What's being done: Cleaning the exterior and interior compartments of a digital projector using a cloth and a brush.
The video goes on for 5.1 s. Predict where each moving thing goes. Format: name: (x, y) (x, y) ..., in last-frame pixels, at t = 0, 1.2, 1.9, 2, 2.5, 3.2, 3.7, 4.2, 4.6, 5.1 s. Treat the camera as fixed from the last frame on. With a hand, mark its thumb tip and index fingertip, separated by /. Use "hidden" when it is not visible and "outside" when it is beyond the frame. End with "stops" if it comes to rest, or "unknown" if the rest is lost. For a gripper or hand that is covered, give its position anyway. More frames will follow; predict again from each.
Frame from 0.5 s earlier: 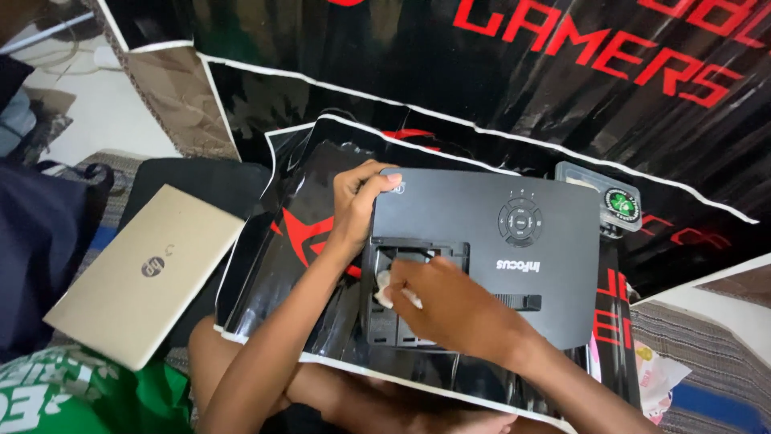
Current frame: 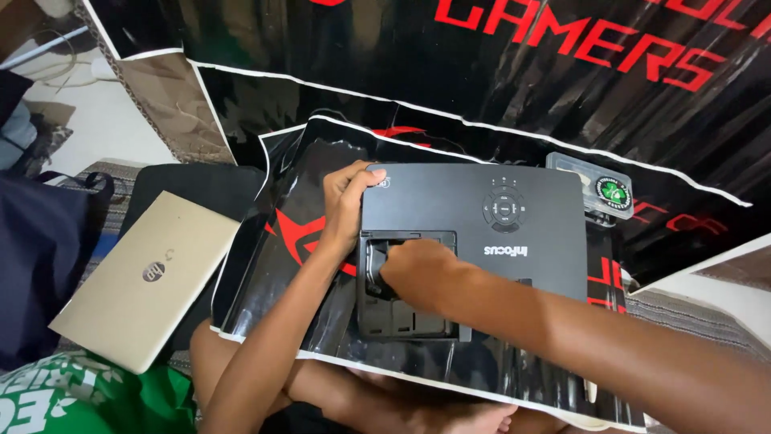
black InFocus projector: (473, 251) (472, 250) (472, 253) (471, 252) (472, 249) (470, 242) (464, 241) (460, 240) stops
crumpled white cleaning cloth: hidden (387, 252) (387, 253) (385, 255) (389, 247) (398, 239) (393, 245) (387, 253) (376, 254) (376, 242)
left hand: (381, 175)/(389, 180) (383, 175)/(392, 179) (377, 175)/(389, 181) (375, 174)/(380, 190) (374, 172)/(360, 193) (374, 172)/(357, 194) stops
right hand: (409, 271)/(417, 284) (374, 281)/(374, 300) (328, 345)/(380, 310) (331, 349)/(379, 305) (334, 321)/(374, 292) (337, 298)/(394, 284) (335, 294)/(406, 298) (350, 302)/(413, 287) (336, 304)/(409, 287) (329, 300)/(373, 289)

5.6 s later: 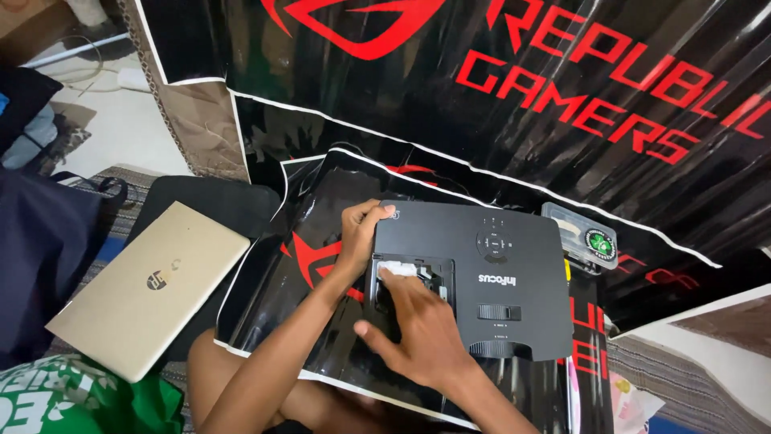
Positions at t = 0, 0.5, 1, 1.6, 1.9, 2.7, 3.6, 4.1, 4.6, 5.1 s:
black InFocus projector: (467, 278) (470, 278) (472, 279) (463, 278) (464, 275) (457, 284) stops
crumpled white cleaning cloth: (399, 269) (419, 287) (427, 266) (513, 304) (540, 370) (544, 362) (574, 380) stops
left hand: (391, 208)/(371, 229) (389, 207)/(372, 227) (391, 207)/(381, 225) (388, 205)/(384, 222) (388, 202)/(386, 215) (395, 199)/(386, 196) (361, 259)/(360, 242) (387, 273)/(367, 237) (545, 356)/(541, 305) (564, 342)/(549, 331)
right hand: (359, 325)/(380, 272) (372, 319)/(404, 309) (357, 343)/(423, 335) (523, 307)/(532, 298) (551, 367)/(562, 370) (543, 330)/(557, 373) (551, 302)/(550, 294) (531, 300)/(548, 305) (562, 306)/(552, 301) (512, 374)/(536, 348)

